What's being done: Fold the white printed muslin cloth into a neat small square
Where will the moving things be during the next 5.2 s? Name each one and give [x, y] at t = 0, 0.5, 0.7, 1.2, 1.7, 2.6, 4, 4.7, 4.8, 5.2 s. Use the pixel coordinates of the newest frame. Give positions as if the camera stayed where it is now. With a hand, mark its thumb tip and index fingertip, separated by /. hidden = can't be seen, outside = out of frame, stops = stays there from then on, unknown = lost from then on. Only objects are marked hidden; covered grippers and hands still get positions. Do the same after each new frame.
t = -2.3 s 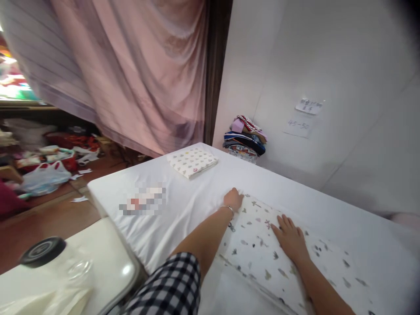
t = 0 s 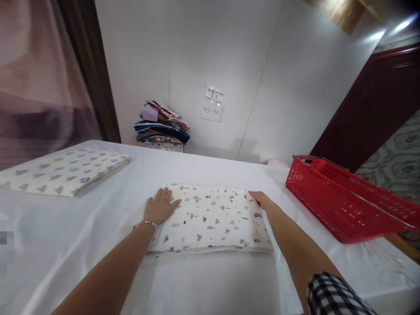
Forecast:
left hand: [178, 200]/[172, 192] [179, 200]/[172, 192] [178, 201]/[172, 192] [179, 200]/[173, 192] [179, 200]/[172, 192] [179, 202]/[173, 193] [167, 186]/[165, 187] [165, 185]/[163, 187] [164, 186]/[163, 186] [177, 210]/[173, 200]
right hand: [248, 191]/[248, 195] [249, 193]/[250, 192] [249, 192]/[251, 193] [258, 212]/[259, 220] [260, 224]/[265, 232] [224, 206]/[227, 196] [206, 200]/[209, 191] unknown

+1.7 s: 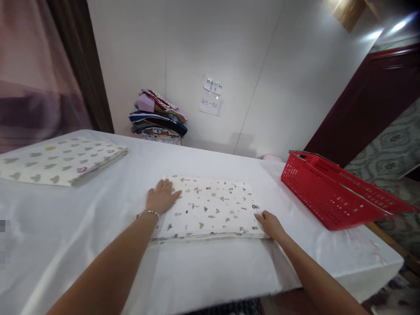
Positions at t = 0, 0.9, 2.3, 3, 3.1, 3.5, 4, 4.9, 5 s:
white printed muslin cloth: [209, 205] [210, 207] [207, 206] [208, 207] [207, 206] [208, 207] [213, 210] stops
left hand: [179, 191]/[172, 183] [179, 193]/[173, 184] [166, 178]/[165, 179] [164, 176]/[162, 179] [164, 177]/[163, 178] [178, 200]/[173, 191] [179, 201]/[173, 191] [164, 212]/[166, 209] [155, 215]/[159, 214]
right hand: [256, 214]/[261, 221] [224, 197]/[226, 188] [205, 191]/[209, 183] unknown

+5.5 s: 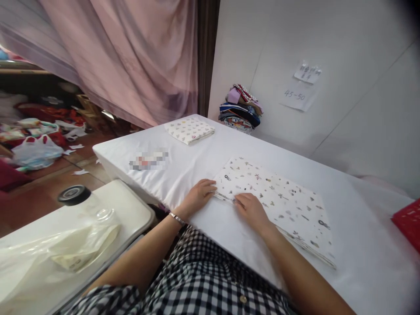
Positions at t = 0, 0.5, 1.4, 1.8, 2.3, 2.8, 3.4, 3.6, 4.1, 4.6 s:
right hand: [236, 202]/[233, 201] [229, 199]/[227, 198] [230, 198]/[228, 200] [227, 201]/[226, 199] [230, 198]/[228, 201] [228, 198]/[228, 201] stops

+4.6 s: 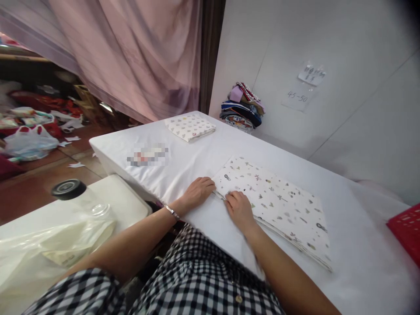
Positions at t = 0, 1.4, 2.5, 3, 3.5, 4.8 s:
white printed muslin cloth: [270, 199] [268, 201] [265, 192] [263, 193] [264, 197] [255, 193]
left hand: [213, 191]/[216, 191] [209, 192]/[214, 188] [228, 183]/[229, 175] [227, 182]/[228, 174] [232, 160]/[228, 160] unknown
right hand: [226, 200]/[225, 199] [226, 201]/[225, 199] [299, 253]/[295, 237] [318, 229]/[322, 224] [317, 206]/[325, 207] [300, 180]/[305, 179]

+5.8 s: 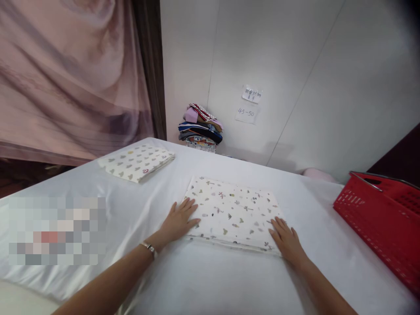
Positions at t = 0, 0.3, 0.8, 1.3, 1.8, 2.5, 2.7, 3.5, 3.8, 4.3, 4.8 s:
left hand: [199, 217]/[199, 204] [197, 218]/[197, 206] [214, 226]/[214, 212] [214, 228]/[214, 212] [214, 228]/[214, 212] [214, 228]/[214, 212] [214, 227]/[214, 212] [214, 226]/[214, 211] [214, 225]/[214, 212] [214, 228]/[214, 213] [210, 230]/[210, 221]
right hand: [271, 229]/[270, 219] [272, 230]/[271, 222] [264, 224]/[264, 214] [224, 194]/[228, 187] [211, 190]/[216, 182] [195, 189]/[199, 181] [207, 191]/[211, 183] [254, 197]/[259, 192] [259, 200]/[264, 195] [269, 221]/[272, 213] [272, 227]/[272, 220]

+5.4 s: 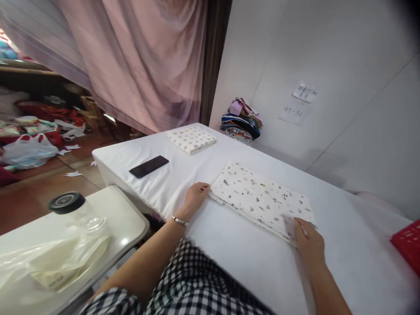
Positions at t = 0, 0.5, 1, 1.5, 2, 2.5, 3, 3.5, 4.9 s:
right hand: [297, 225]/[294, 220] [239, 205]/[234, 205] [216, 196]/[215, 197] [218, 194]/[215, 197] [216, 196]/[214, 199] [220, 194]/[216, 197] [215, 195]/[214, 197] stops

